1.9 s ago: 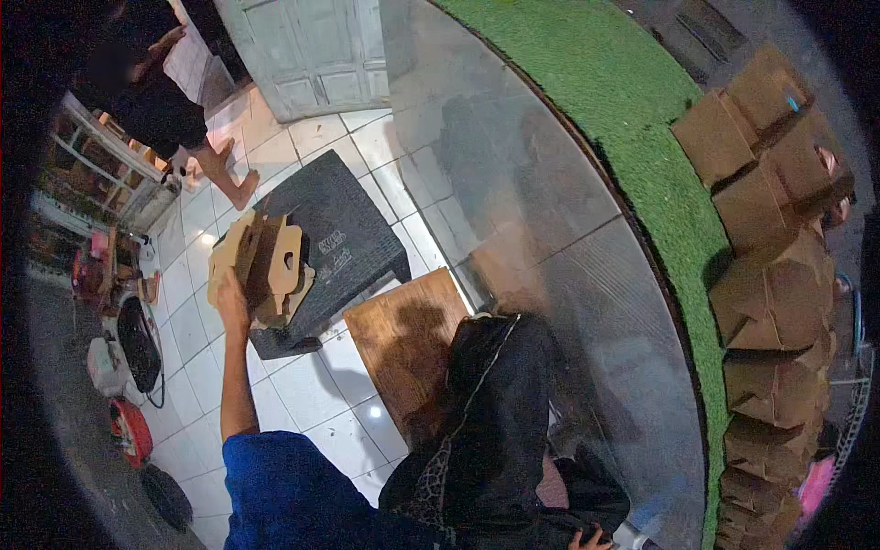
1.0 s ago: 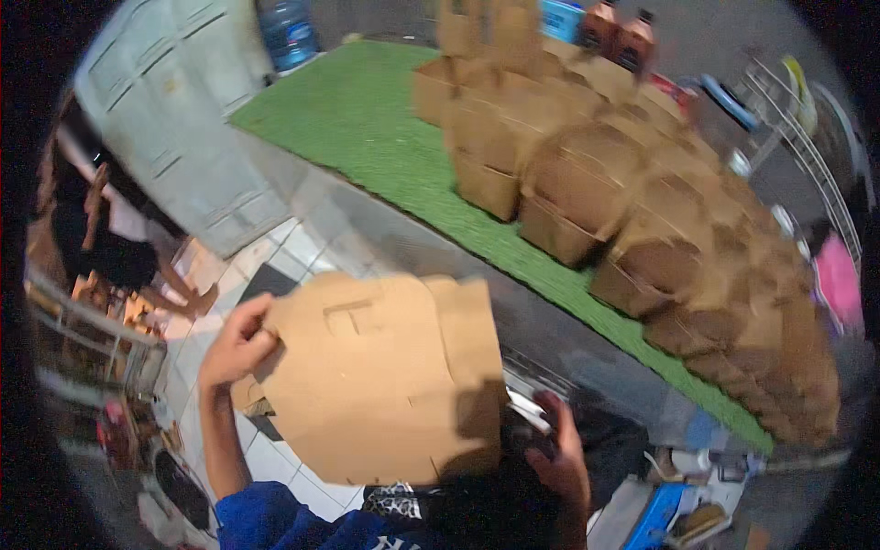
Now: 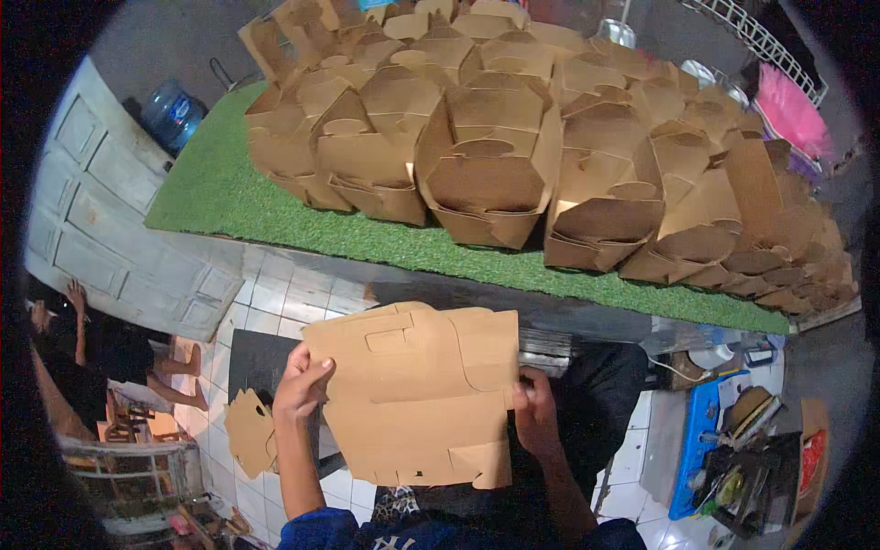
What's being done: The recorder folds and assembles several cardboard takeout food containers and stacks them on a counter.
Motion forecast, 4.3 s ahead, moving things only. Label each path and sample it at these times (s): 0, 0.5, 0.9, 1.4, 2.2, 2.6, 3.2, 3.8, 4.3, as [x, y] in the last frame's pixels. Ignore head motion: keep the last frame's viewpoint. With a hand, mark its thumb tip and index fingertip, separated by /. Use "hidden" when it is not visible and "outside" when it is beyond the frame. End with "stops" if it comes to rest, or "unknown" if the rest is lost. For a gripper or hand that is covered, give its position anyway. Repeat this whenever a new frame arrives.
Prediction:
brown cardboard takeout box with handle: [415, 395] [483, 386] [593, 375] [538, 487] [587, 459] [626, 489] [612, 420] [605, 414] [601, 435]
flat brown cardboard box blank: [418, 395] [433, 390] [419, 388] [477, 374] [532, 386] [559, 392] [599, 380] [603, 406] [600, 430]
left hand: [331, 363]/[331, 334] [375, 378]/[376, 342] [368, 375]/[364, 342] [434, 369]/[436, 332] [485, 405]/[499, 364] [521, 391]/[536, 358] [551, 393]/[570, 356] [578, 400]/[592, 349] [604, 408]/[621, 376]
right hand: [517, 386]/[512, 375] [596, 397]/[593, 389] [696, 438]/[705, 428] [534, 485]/[515, 462] [459, 480]/[462, 465] [502, 509]/[512, 489] [478, 458]/[482, 449] [483, 452]/[472, 431] [645, 407]/[672, 356]

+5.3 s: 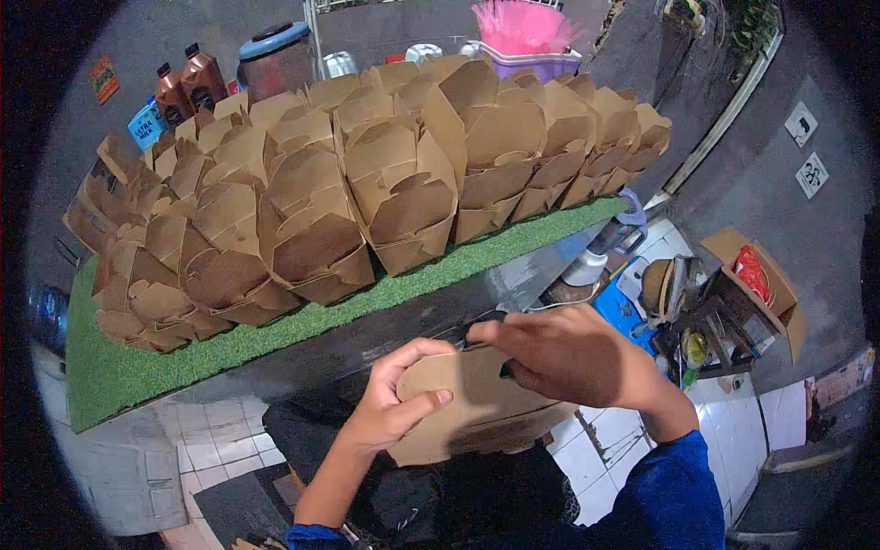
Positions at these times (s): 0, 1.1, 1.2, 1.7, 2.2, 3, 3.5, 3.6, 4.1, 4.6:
brown cardboard takeout box with handle: [478, 403] [483, 332] [497, 335] [475, 442] [480, 411] [484, 353] [500, 407] [491, 411] [464, 417] [502, 410]
flat brown cardboard box blank: [478, 399] [433, 294] [438, 298] [467, 436] [450, 397] [476, 350] [496, 405] [487, 408] [463, 414] [502, 408]
left hand: [447, 395]/[451, 359] [317, 421]/[290, 347] [356, 442]/[318, 356] [421, 402]/[401, 364] [423, 420]/[406, 397] [398, 417]/[350, 381] [443, 459]/[428, 414] [437, 450]/[428, 425] [418, 449]/[411, 433] [462, 417]/[456, 406]
right hand: [519, 369]/[480, 326] [592, 264]/[581, 218] [610, 274]/[599, 240] [621, 387]/[602, 371] [572, 419]/[583, 400] [551, 329]/[563, 324] [538, 390]/[541, 359] [534, 374]/[528, 351] [531, 434]/[522, 407] [551, 413]/[546, 402]

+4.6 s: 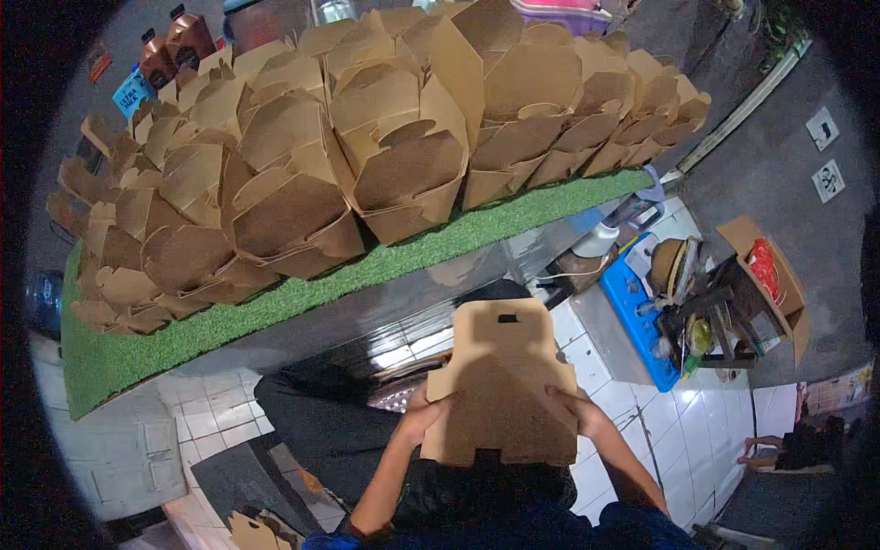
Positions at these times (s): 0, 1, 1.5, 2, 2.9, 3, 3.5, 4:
brown cardboard takeout box with handle: [502, 388] [512, 364] [430, 420] [389, 444] [310, 440] [304, 434] stops
flat brown cardboard box blank: [502, 385] [510, 359] [415, 422] [369, 446] [294, 443] [290, 437] stops
left hand: [460, 394]/[455, 381] [484, 369]/[454, 336] [395, 430]/[352, 413] [361, 475]/[311, 450] [266, 456]/[236, 443] [259, 448]/[234, 436] [262, 447]/[248, 432] [266, 454]/[234, 443]
right hand: [552, 394]/[548, 380] [562, 354]/[568, 342] [483, 385]/[492, 356] [454, 427]/[465, 378] [344, 399]/[336, 374] [337, 394]/[328, 374] [338, 401]/[330, 385] [353, 411]/[352, 380]

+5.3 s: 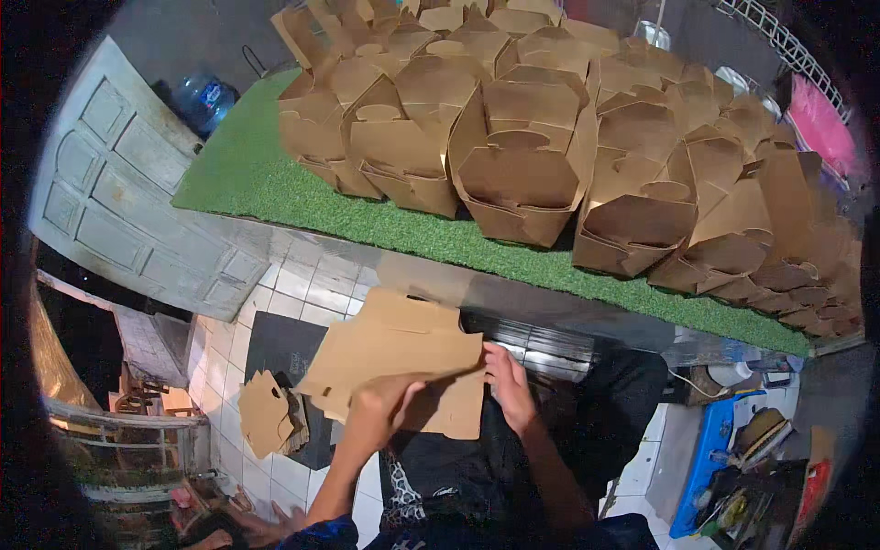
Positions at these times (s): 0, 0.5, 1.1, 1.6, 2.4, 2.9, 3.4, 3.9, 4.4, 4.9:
brown cardboard takeout box with handle: [392, 357] [292, 345] [433, 403] [585, 413] [660, 432] [667, 466] [678, 470] [677, 470] [697, 464] [674, 475]
flat brown cardboard box blank: [419, 378] [406, 371] [401, 359] stops
left hand: [428, 398]/[426, 388] [190, 356]/[210, 367] [351, 409]/[366, 398] [551, 435]/[560, 424] [630, 406]/[620, 404] [644, 496]/[679, 461] [659, 509]/[683, 471] [669, 462]/[696, 405] [683, 452]/[703, 407] [642, 533]/[661, 508]
right hand: [492, 355]/[480, 347] [421, 393]/[429, 360] [546, 417]/[548, 394] [649, 439]/[665, 429] [661, 523]/[683, 490] [621, 529]/[684, 474] [664, 520]/[681, 466] outside outside [693, 507]/[691, 510]

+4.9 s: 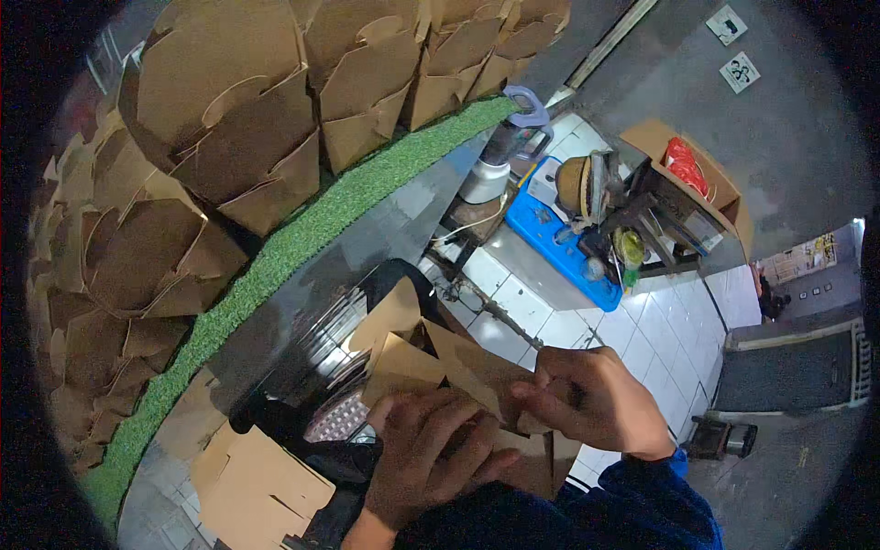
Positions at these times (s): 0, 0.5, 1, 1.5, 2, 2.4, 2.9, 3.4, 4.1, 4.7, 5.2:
brown cardboard takeout box with handle: [461, 392] [503, 440] [489, 447] [476, 430] [431, 404] [411, 352] [436, 245] [213, 350] hidden hidden hidden
left hand: [508, 454]/[489, 428] [520, 489]/[523, 467] [490, 529]/[505, 470] [450, 516]/[487, 454] [278, 410]/[379, 395] [331, 365]/[360, 338] [357, 395]/[324, 333] [202, 457]/[184, 398] unknown
right hand: [521, 400]/[532, 391] [477, 358]/[451, 302] [525, 411]/[489, 403] [518, 411]/[461, 392] [519, 409]/[449, 335] [477, 394]/[418, 305] [443, 321]/[448, 253] [328, 415]/[298, 305] outside/[230, 479] [423, 353]/[405, 345] [443, 342]/[451, 316]

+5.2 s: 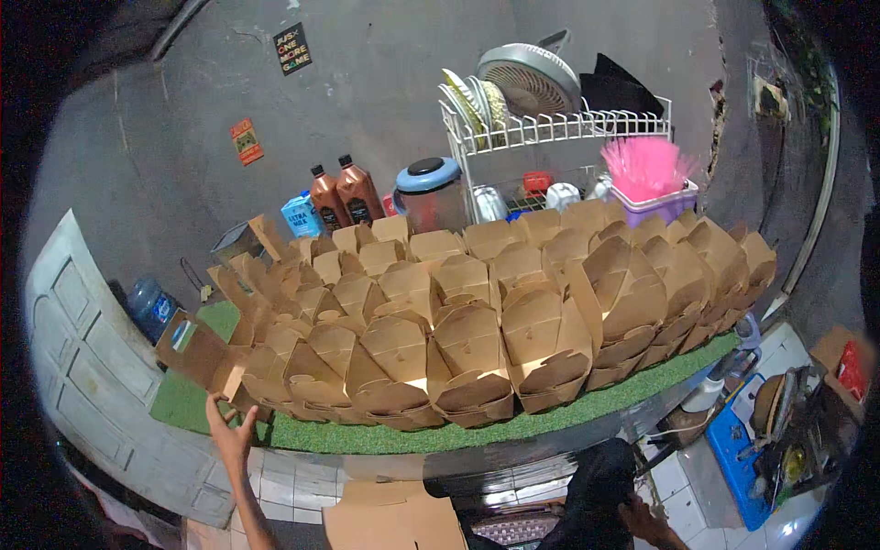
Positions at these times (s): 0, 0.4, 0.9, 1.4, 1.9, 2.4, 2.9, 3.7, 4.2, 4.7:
brown cardboard takeout box with handle: [209, 360] [209, 355] [256, 357] [269, 364] stops
flat brown cardboard box blank: [392, 520] [392, 520] [392, 520] [409, 534] [467, 547] [592, 520] [614, 496] [631, 500] [646, 488] [648, 486]
left hand: [251, 408]/[221, 390] [257, 405]/[240, 391] [236, 403]/[217, 386] [358, 543]/[349, 538] outside [541, 537]/[540, 530] [568, 491]/[562, 481] [582, 509]/[584, 494] [602, 483]/[600, 473] [602, 487]/[602, 482]
right hand: [618, 511]/[633, 495] [612, 507]/[626, 490] [598, 523]/[624, 498] [458, 526]/[467, 511] [549, 545]/[544, 544] [649, 542]/[655, 534] [666, 503]/[670, 498] [680, 508]/[689, 499] [694, 486]/[703, 477] [694, 490]/[702, 480]

